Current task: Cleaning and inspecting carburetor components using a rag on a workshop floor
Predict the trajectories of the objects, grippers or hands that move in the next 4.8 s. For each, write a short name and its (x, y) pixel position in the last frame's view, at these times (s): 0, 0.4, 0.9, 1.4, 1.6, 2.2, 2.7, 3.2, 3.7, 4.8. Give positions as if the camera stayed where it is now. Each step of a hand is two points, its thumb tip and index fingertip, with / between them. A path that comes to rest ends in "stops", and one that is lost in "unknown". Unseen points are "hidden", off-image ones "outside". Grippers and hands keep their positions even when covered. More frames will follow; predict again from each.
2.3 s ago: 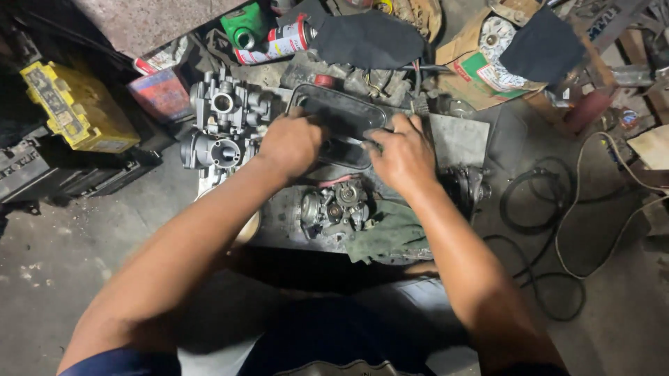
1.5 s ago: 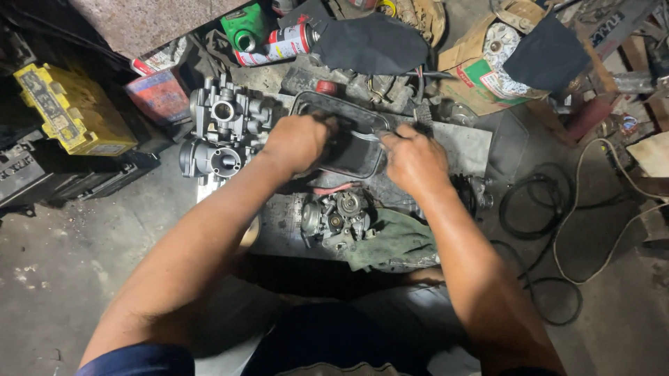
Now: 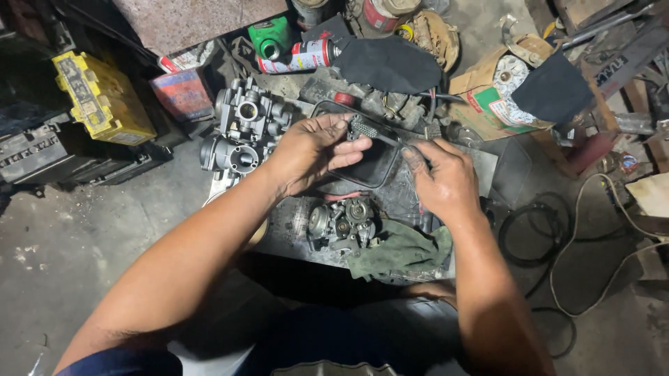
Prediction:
right hand: (411, 151)/(406, 151) (408, 156)/(405, 162) (407, 160)/(403, 174) (412, 156)/(410, 165) (408, 164)/(406, 184) (408, 157)/(408, 154) (406, 162)/(404, 171) (413, 156)/(412, 152) (405, 163)/(402, 170) (401, 160)/(396, 170)

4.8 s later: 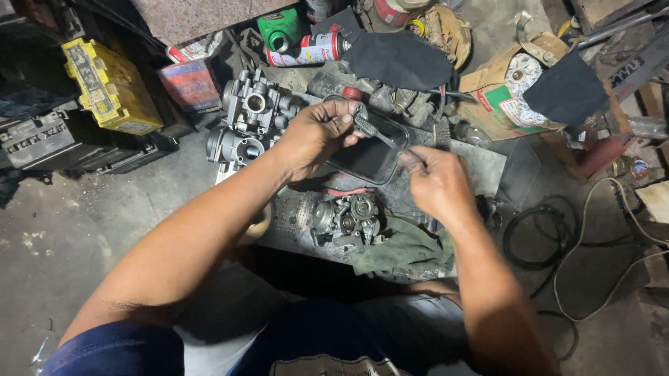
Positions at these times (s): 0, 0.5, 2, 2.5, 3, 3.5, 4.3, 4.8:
green-handled toothbrush: (398, 149) (407, 142) (408, 138) (404, 139) (407, 142) (409, 148) (413, 141) (394, 146)
small silver carburetor cover: (358, 112) (362, 117) (358, 105) (359, 110) (356, 108) (357, 128) (347, 119) (351, 127)
left hand: (352, 113)/(361, 109) (357, 116)/(366, 113) (345, 103)/(359, 98) (351, 110)/(360, 103) (354, 113)/(357, 104) (354, 142)/(360, 113) (351, 134)/(346, 111) (356, 145)/(356, 121)
right hand: (408, 157)/(402, 167) (417, 151)/(421, 148) (417, 147)/(406, 156) (409, 150)/(415, 143) (417, 151)/(407, 168) (417, 158)/(420, 162) (427, 161)/(419, 149) (399, 155)/(394, 149)

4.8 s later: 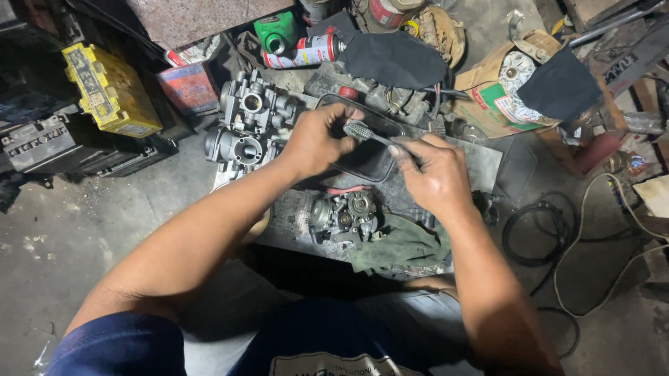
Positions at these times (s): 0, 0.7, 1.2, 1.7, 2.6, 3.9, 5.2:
green-handled toothbrush: (393, 145) (394, 141) (391, 130) (393, 127) (394, 133) (410, 123) (400, 127)
small silver carburetor cover: (350, 127) (350, 120) (348, 107) (354, 102) (361, 105) (351, 114) (358, 116)
left hand: (355, 145)/(355, 122) (362, 136)/(358, 102) (362, 122)/(357, 94) (355, 104)/(358, 90) (348, 86)/(359, 92) (344, 112)/(348, 109) (373, 134)/(369, 107)
right hand: (398, 154)/(393, 148) (397, 147)/(393, 140) (393, 136)/(388, 128) (398, 132)/(393, 124) (393, 134)/(389, 126) (426, 135)/(412, 119) (406, 132)/(398, 124)

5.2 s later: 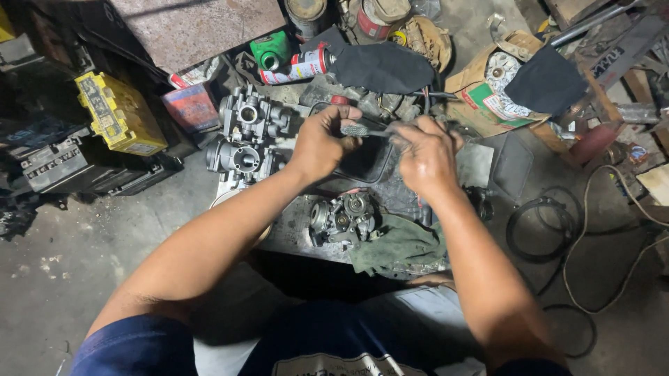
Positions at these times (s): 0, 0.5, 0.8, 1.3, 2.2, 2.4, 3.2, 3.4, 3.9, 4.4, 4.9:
green-handled toothbrush: (391, 134) (395, 131) (394, 131) (396, 131) (400, 137) (405, 135) (407, 130) (406, 129) stops
small silver carburetor cover: (349, 126) (350, 128) (348, 124) (350, 127) (350, 114) (348, 108) (352, 110) (353, 109) (360, 111) stops
left hand: (364, 143)/(359, 117) (355, 142)/(353, 117) (354, 143)/(352, 116) (357, 142)/(355, 112) (356, 122)/(346, 98) (355, 118)/(346, 96) (338, 104)/(353, 107) (347, 105)/(358, 103) (350, 107)/(353, 115) (356, 110)/(352, 114) (356, 112)/(356, 114)
right hand: (397, 139)/(388, 131) (413, 133)/(404, 127) (408, 135)/(399, 130) (402, 137)/(393, 132) (401, 142)/(392, 135) (409, 138)/(401, 131) (409, 133)/(402, 129) (409, 133)/(403, 128) (407, 134)/(403, 129) (408, 134)/(404, 128) (403, 137)/(398, 130)

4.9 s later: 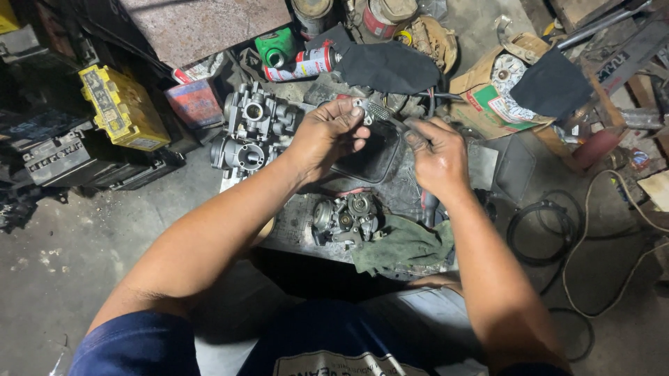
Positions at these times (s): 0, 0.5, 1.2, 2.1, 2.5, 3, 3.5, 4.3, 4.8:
green-handled toothbrush: (407, 128) (410, 130) (405, 131) (381, 154) (381, 153) (386, 150) (380, 138) stops
small silver carburetor cover: (363, 111) (356, 104) (355, 106) (349, 114) (348, 116) (347, 116) (428, 175) (417, 235) (414, 228)
dirty green rag: (402, 247) (402, 247) (402, 247) (402, 247) (402, 247) (402, 247) (415, 237) (427, 234) (411, 238)
left hand: (360, 108)/(360, 111) (354, 105)/(355, 105) (354, 105)/(353, 107) (349, 113)/(348, 115) (345, 114)/(345, 118) (349, 113)/(349, 116) (431, 175)/(426, 175) (418, 238)/(417, 234) (406, 234)/(413, 226)
right hand: (407, 135)/(402, 128) (414, 135)/(405, 129) (410, 134)/(402, 129) (380, 162)/(370, 149) (387, 159)/(381, 148) (437, 156)/(437, 151) (432, 216)/(433, 202) (454, 211)/(454, 209) (420, 231)/(421, 221)

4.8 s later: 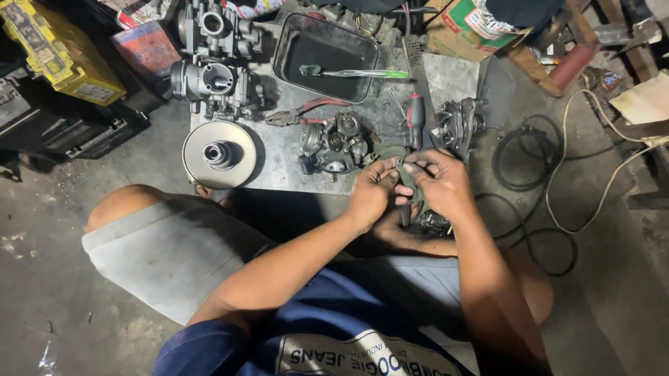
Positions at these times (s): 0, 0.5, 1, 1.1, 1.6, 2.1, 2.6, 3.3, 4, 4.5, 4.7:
small silver carburetor cover: (401, 166) (402, 169) (402, 167) (403, 164) (401, 163) (408, 165) (428, 173) (426, 168) (424, 163) (413, 160) (412, 161)
dirty green rag: (401, 170) (401, 168) (408, 167) (410, 165) (411, 168) (414, 169) (426, 180) (419, 178) (425, 173) (421, 171) (419, 171)
left hand: (394, 173)/(400, 165) (398, 176)/(401, 164) (397, 171)/(399, 164) (398, 168)/(400, 162) (394, 163)/(400, 160) (405, 167)/(409, 162) (415, 185)/(403, 164) (403, 189)/(403, 170) (415, 170)/(416, 162) (415, 168)/(410, 158) (413, 168)/(408, 159)
right hand: (409, 168)/(409, 158) (401, 163)/(406, 157) (416, 158)/(414, 153) (422, 157)/(420, 153) (408, 167)/(413, 148) (415, 160)/(416, 151) (434, 168)/(439, 156) (419, 168)/(426, 156) (436, 157)/(437, 149) (422, 159)/(430, 151) (423, 160)/(430, 154)

